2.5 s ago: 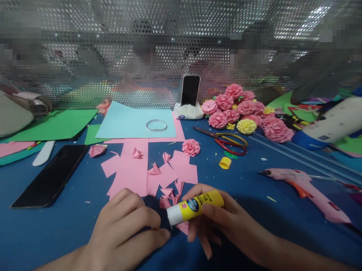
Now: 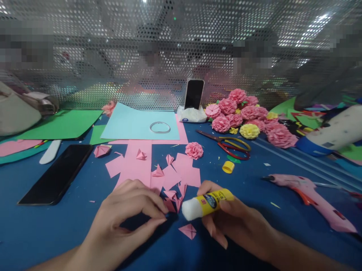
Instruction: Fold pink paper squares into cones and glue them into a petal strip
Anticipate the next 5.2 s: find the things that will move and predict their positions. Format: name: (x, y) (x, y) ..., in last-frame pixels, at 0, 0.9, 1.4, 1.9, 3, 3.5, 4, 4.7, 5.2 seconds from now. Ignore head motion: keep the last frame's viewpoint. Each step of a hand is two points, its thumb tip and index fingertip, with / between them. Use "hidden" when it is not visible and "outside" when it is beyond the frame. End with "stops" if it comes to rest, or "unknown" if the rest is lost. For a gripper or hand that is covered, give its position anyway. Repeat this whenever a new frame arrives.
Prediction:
yellow glue stick: (208, 204) (209, 201) (208, 201) (211, 204) (219, 206) (218, 210) (218, 209) (213, 222) (203, 223)
right hand: (217, 198)/(201, 200) (217, 192)/(201, 197) (217, 193)/(202, 197) (220, 199)/(203, 200) (218, 197)/(209, 205) (218, 202)/(207, 209) (217, 200)/(209, 210) (203, 237)/(200, 226) (191, 239)/(192, 230)

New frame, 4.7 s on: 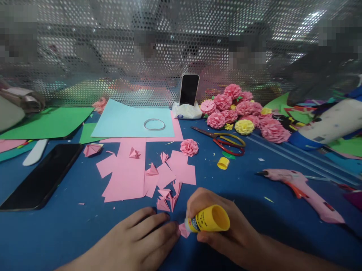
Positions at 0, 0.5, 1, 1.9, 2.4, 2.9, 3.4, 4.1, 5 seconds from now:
yellow glue stick: (207, 221) (197, 222) (194, 223) (202, 224) (199, 243) (196, 245) (196, 245) (214, 201) (208, 172)
left hand: (169, 255)/(182, 234) (168, 260)/(181, 239) outside/(178, 241) (167, 250)/(183, 238) (173, 270)/(177, 235) outside/(177, 237) (172, 270)/(178, 236) (168, 252)/(179, 233) (170, 262)/(183, 251)
right hand: (197, 237)/(194, 225) (184, 240)/(186, 230) (182, 231)/(185, 229) (191, 238)/(188, 226) (184, 249)/(181, 238) (180, 252)/(179, 241) (182, 251)/(179, 241) (206, 206)/(200, 199) (207, 179)/(205, 156)

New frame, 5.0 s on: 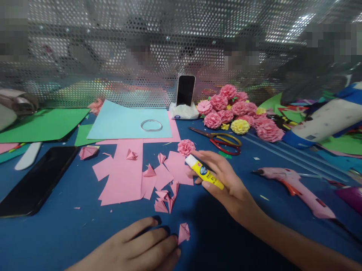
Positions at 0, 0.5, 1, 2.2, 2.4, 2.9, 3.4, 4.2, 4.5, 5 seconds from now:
yellow glue stick: (204, 172) (212, 166) (213, 168) stops
left hand: (168, 264)/(181, 252) (144, 210)/(156, 206) (153, 207)/(160, 204) (164, 213)/(162, 215) (168, 207)/(165, 230) (171, 206)/(171, 236) (169, 208)/(167, 245) (169, 209)/(165, 246) (169, 209)/(165, 249) (168, 207)/(173, 227)
right hand: (204, 179)/(201, 156) (201, 174)/(199, 172) (198, 173)/(201, 166) (165, 198)/(165, 203) (163, 199)/(165, 204) (163, 203)/(165, 202) (163, 209)/(165, 213) (157, 204)/(161, 207) (158, 204)/(163, 208) (157, 200)/(163, 209)

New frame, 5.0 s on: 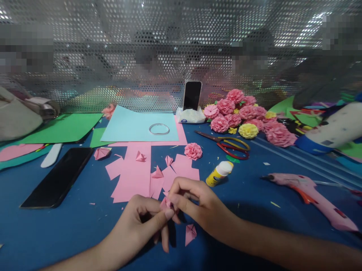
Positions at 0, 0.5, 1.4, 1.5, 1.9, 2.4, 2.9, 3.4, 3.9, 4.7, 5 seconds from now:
folded pink paper petal: (166, 204) (163, 196) (164, 202) (165, 203) (165, 204) (167, 206) (166, 202) (165, 212) (167, 218) (173, 220) (171, 219)
left hand: (176, 207)/(181, 227) (169, 199)/(166, 223) (171, 202)/(169, 233) (171, 202)/(173, 232) (171, 204)/(171, 236) (170, 204)/(160, 233) (166, 198)/(162, 222) (166, 205)/(158, 235) (171, 215)/(180, 242) (174, 219)/(181, 240) (172, 213)/(164, 241)
right hand: (166, 200)/(171, 208) (166, 196)/(172, 199) (162, 206)/(171, 204) (162, 208)/(172, 204) (162, 210)/(174, 206) (168, 212)/(176, 207) (164, 203)/(173, 205) (163, 210)/(169, 207) (161, 228)/(170, 214) (163, 216)/(176, 215) (164, 216)/(180, 225)

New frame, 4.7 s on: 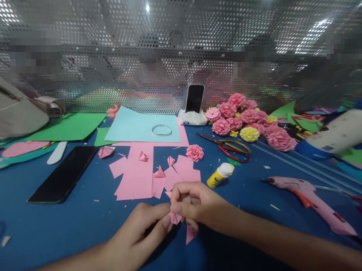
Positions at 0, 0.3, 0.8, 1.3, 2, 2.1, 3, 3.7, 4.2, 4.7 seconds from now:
folded pink paper petal: (191, 234) (191, 234) (191, 234) (191, 234) (191, 234) (191, 234) (191, 234) (168, 201) (171, 202) (165, 202)
folded pink paper petal: (175, 218) (173, 217) (176, 217) (173, 224) (185, 218) (183, 223) (183, 187) (182, 199) (182, 201) (180, 208)
left hand: (177, 217)/(183, 238) (175, 211)/(166, 238) (176, 213)/(168, 238) (173, 214)/(163, 235) (179, 232)/(197, 221) (184, 245)/(200, 227) (171, 246)/(179, 232) (169, 208)/(174, 199) (171, 205)/(173, 201) (170, 204)/(171, 198)
right hand: (167, 213)/(178, 214) (167, 213)/(182, 223) (175, 211)/(194, 219) (175, 218)/(168, 218) (183, 217)/(183, 221) (184, 221)/(182, 224) (183, 187)/(182, 188) (184, 195)/(182, 201) (183, 197)/(181, 203) (181, 202)/(179, 206)

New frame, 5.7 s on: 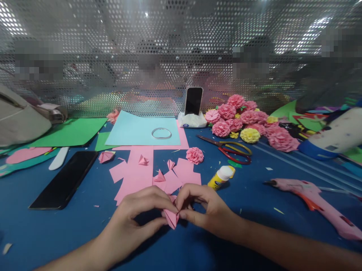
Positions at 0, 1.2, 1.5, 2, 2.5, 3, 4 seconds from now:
folded pink paper petal: (170, 218) (172, 226) (173, 230) (173, 234) stops
folded pink paper petal: (177, 216) (175, 224) (175, 229) (177, 233) (178, 238) stops
left hand: (171, 219)/(180, 216) (168, 223)/(166, 217) (171, 223)/(170, 222) (171, 226)/(171, 228) (169, 230)/(175, 238) stops
right hand: (176, 215)/(178, 213) (177, 221)/(180, 220) (176, 223)/(181, 222) (178, 230)/(176, 225) (180, 237)/(179, 234) (182, 235)/(180, 235) (180, 238)/(180, 232)

